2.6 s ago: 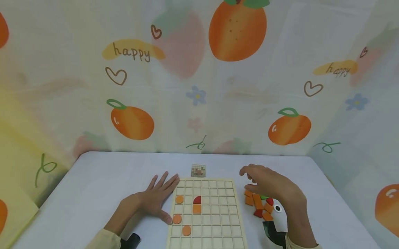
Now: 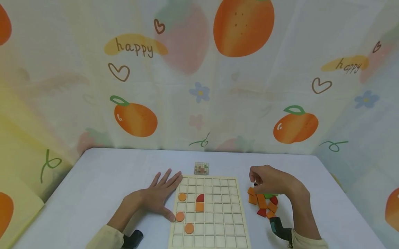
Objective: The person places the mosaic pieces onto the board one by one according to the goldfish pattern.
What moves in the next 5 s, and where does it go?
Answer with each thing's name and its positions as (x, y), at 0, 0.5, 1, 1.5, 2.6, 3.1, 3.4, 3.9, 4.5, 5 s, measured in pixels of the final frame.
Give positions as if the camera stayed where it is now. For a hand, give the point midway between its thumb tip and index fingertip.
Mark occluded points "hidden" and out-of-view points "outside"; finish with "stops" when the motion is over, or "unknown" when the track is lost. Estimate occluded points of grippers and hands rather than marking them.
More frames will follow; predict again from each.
round black and white eye tile: (256, 184) (227, 193) (210, 205) (200, 215) stops
right hand: (249, 187) (222, 195) (204, 208) (196, 218) (195, 218) (208, 201) (224, 192) (252, 188) (269, 196) (273, 195)

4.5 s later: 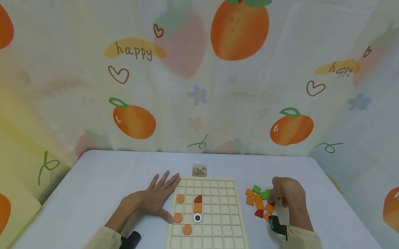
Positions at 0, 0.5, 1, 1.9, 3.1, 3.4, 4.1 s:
red quarter-circle tile: (273, 199) (274, 197) (270, 194) (264, 189) (199, 225) (198, 229) (198, 229)
right hand: (267, 197) (271, 196) (272, 196) (261, 191) (198, 226) (195, 231) (193, 228)

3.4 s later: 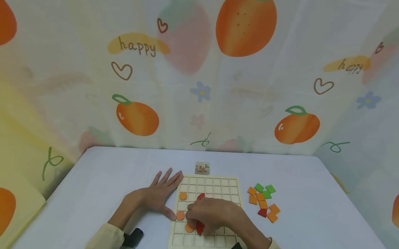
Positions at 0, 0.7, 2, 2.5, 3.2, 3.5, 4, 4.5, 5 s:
right hand: (198, 230) (196, 226) (194, 226) (194, 225) (209, 202) (225, 189) (245, 185) (245, 191) (244, 191)

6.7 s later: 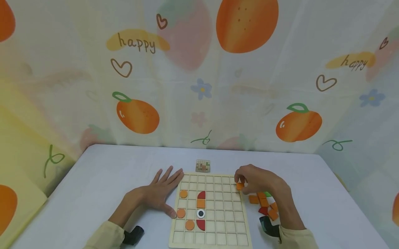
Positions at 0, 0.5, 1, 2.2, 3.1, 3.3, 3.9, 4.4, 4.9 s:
orange square tile: (240, 186) (218, 199) (211, 204) stops
right hand: (236, 188) (214, 200) (206, 204) (206, 205) (211, 200) (217, 196) (246, 193) (250, 197) (247, 194)

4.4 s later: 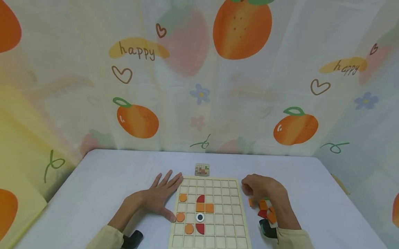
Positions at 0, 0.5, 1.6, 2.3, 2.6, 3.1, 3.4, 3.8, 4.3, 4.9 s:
orange square tile: (252, 202) (249, 196) (239, 192) (219, 205) (217, 208) stops
right hand: (249, 200) (246, 197) (236, 193) (215, 206) (214, 208) (215, 208) (213, 197) (228, 190) (256, 203) (250, 207)

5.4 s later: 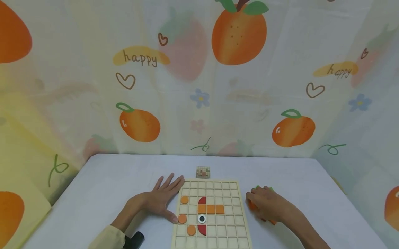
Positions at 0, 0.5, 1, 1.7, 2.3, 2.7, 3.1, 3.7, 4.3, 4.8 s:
orange square tile: (252, 205) (247, 204) (230, 207) (211, 219) stops
right hand: (250, 207) (244, 206) (226, 208) (207, 220) (210, 219) (213, 216) (228, 206) (259, 209) stops

